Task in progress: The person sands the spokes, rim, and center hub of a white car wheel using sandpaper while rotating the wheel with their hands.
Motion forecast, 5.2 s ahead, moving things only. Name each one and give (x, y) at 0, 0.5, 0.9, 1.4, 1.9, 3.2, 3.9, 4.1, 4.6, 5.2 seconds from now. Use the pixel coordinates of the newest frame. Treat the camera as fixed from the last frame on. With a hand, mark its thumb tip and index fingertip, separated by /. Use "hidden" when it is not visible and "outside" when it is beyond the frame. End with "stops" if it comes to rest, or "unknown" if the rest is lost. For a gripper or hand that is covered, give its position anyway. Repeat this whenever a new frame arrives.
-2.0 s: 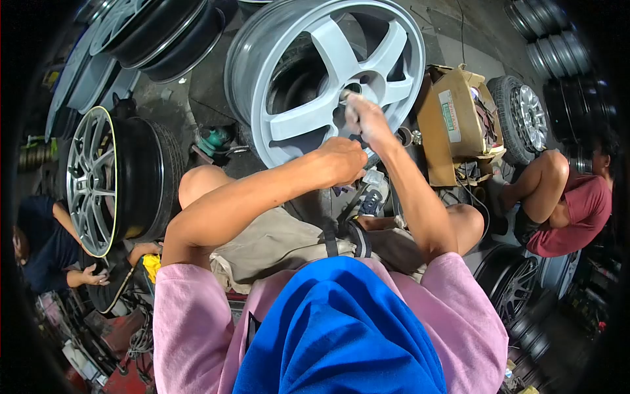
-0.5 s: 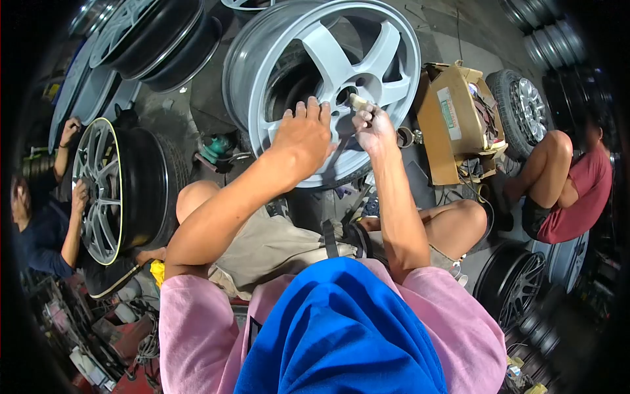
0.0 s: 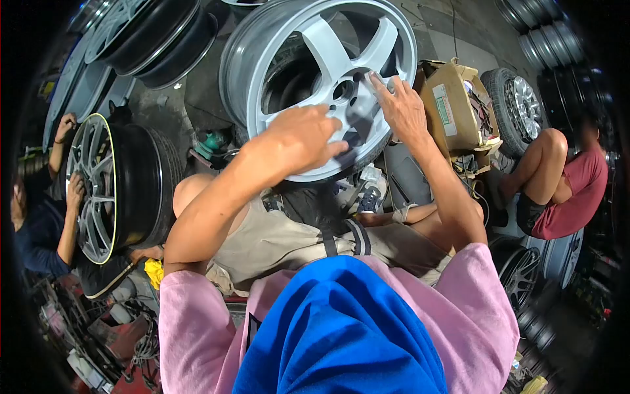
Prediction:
white six-spoke car wheel: (323, 84) (314, 86) (314, 85) (315, 82) (316, 82) (328, 82) (312, 76) (315, 77) (306, 79) (294, 81)
small piece of sandpaper: (372, 78) (383, 105) (346, 123) (353, 100) (366, 84) (404, 37) (372, 12) (336, 13) outside outside
left hand: (340, 146)/(329, 127) (299, 27)/(294, 23) (277, 15)/(270, 13) (254, 20)/(245, 19) (260, 19)/(250, 19) (293, 28)/(274, 19) (256, 14)/(247, 19) (253, 10)/(244, 17) (231, 10)/(226, 20) (214, 18)/(211, 27)
right hand: (386, 97)/(374, 75) (372, 116)/(367, 109) (344, 131)/(338, 122) (368, 96)/(348, 101) (383, 84)/(362, 80) (395, 37)/(397, 30) (363, 17)/(359, 0) (337, 20)/(327, 6) (378, 2)/outside (347, 13)/outside

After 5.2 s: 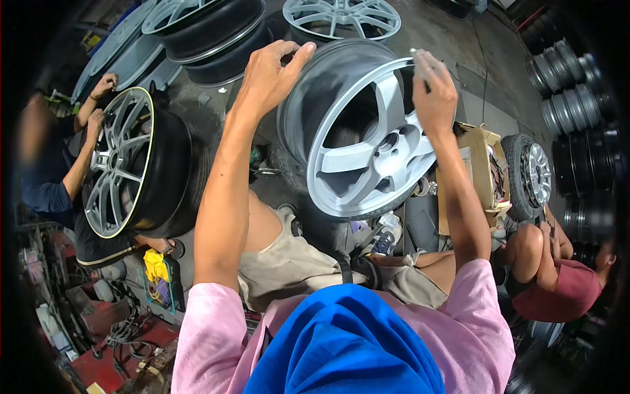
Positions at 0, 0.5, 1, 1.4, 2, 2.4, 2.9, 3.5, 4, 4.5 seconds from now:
white six-spoke car wheel: (364, 128) (375, 129) (383, 133) (377, 134) (361, 131) (364, 133) (360, 124) stops
small piece of sandpaper: (416, 59) (451, 78) (456, 144) (429, 160) (356, 220) (359, 205) (363, 195) (357, 196) (348, 207) (309, 160)
left hand: (311, 46)/(300, 51) (340, 72)/(326, 71) (373, 89)/(372, 68) (367, 80)/(368, 63) (357, 68)/(353, 55) (357, 70)/(351, 54) (341, 54)/(332, 45) (339, 50)/(328, 42) (349, 57)/(339, 46) (347, 57)/(337, 49)
right hand: (415, 77)/(413, 55) (447, 81)/(449, 69) (455, 145)/(455, 136) (430, 171)/(427, 159) (366, 218)/(358, 217) (360, 213)/(358, 205) (361, 201)/(359, 194) (353, 202)/(353, 198) (353, 212)/(345, 210) (318, 168)/(313, 159)

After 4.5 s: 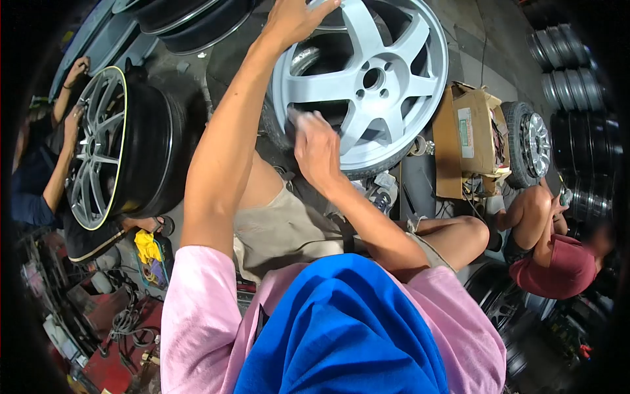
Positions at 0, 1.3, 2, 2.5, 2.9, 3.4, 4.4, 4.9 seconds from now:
white six-spoke car wheel: (354, 77) (370, 89) (361, 86) (364, 93) (362, 92) (351, 82) hidden (349, 82)
small piece of sandpaper: (295, 116) (411, 144) (383, 152) (358, 159) (327, 162) (357, 149) hidden (370, 156)
left hand: (338, 2)/outside (349, 40)/(331, 18) (313, 140)/(283, 148) (356, 24)/(345, 5) (340, 25)/(328, 7) (328, 9)/outside unknown
right hand: (306, 124)/(301, 115) (413, 143)/(411, 137) (401, 132)/(396, 133) (363, 158)/(357, 156) (329, 166)/(330, 159) (346, 154)/(349, 146) unknown

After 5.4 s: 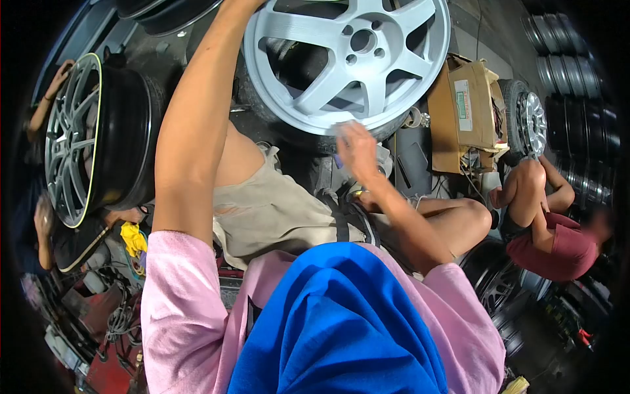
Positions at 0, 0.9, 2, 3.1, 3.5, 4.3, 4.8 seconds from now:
white six-spoke car wheel: (345, 43) (344, 43) (352, 58) (345, 58) (345, 56) (339, 49) (343, 46)
small piece of sandpaper: (342, 129) (372, 130) (330, 144) (306, 140) (267, 97) outside (278, 76)
right hand: (344, 139)/(344, 128) (372, 142)/(370, 133) (328, 150)/(327, 143) (306, 149)/(300, 136) (275, 105)/(269, 88) (355, 9)/outside (292, 75)/(276, 68)

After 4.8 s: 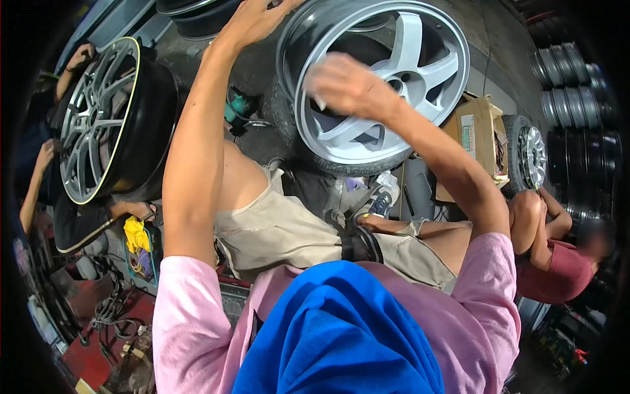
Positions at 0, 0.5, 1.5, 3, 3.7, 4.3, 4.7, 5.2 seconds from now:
small piece of sandpaper: (317, 95) (417, 18) (464, 98) (411, 154) (413, 150) (381, 113) (382, 110) (402, 100)
left hand: outside/(288, 6) (317, 7)/(301, 14) (332, 38)/(313, 27) (393, 138)/(394, 116) (400, 133)/(391, 124) outside outside outside
right hand: (329, 96)/(316, 87) (426, 30)/(419, 11) (461, 93)/(459, 94) (402, 154)/(407, 151) (414, 154)/(409, 150) (379, 121)/(378, 114) (385, 107)/(376, 110) (406, 103)/(395, 107)

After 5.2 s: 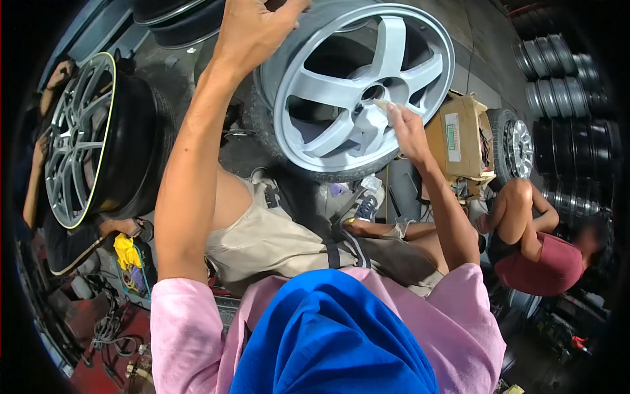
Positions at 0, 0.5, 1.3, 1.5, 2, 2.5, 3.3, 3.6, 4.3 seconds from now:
small piece of sandpaper: (384, 105) (372, 92) (398, 89) (394, 90) (392, 91) (402, 111) (397, 114) (378, 125) (386, 108)
left hand: outside/(308, 7) outside/(311, 15) (358, 114)/(356, 92) (351, 125)/(358, 92) (353, 132)/(349, 111) (369, 157)/(365, 142) (355, 162)/(348, 148) (374, 116)/(362, 100) (348, 119)/(347, 80)
right hand: (388, 109)/(377, 113) (382, 91)/(372, 91) (399, 94)/(395, 85) (386, 88)/(382, 92) (391, 96)/(391, 89) (400, 123)/(399, 106) (393, 127)/(394, 112) (379, 134)/(380, 120) (387, 119)/(386, 108)

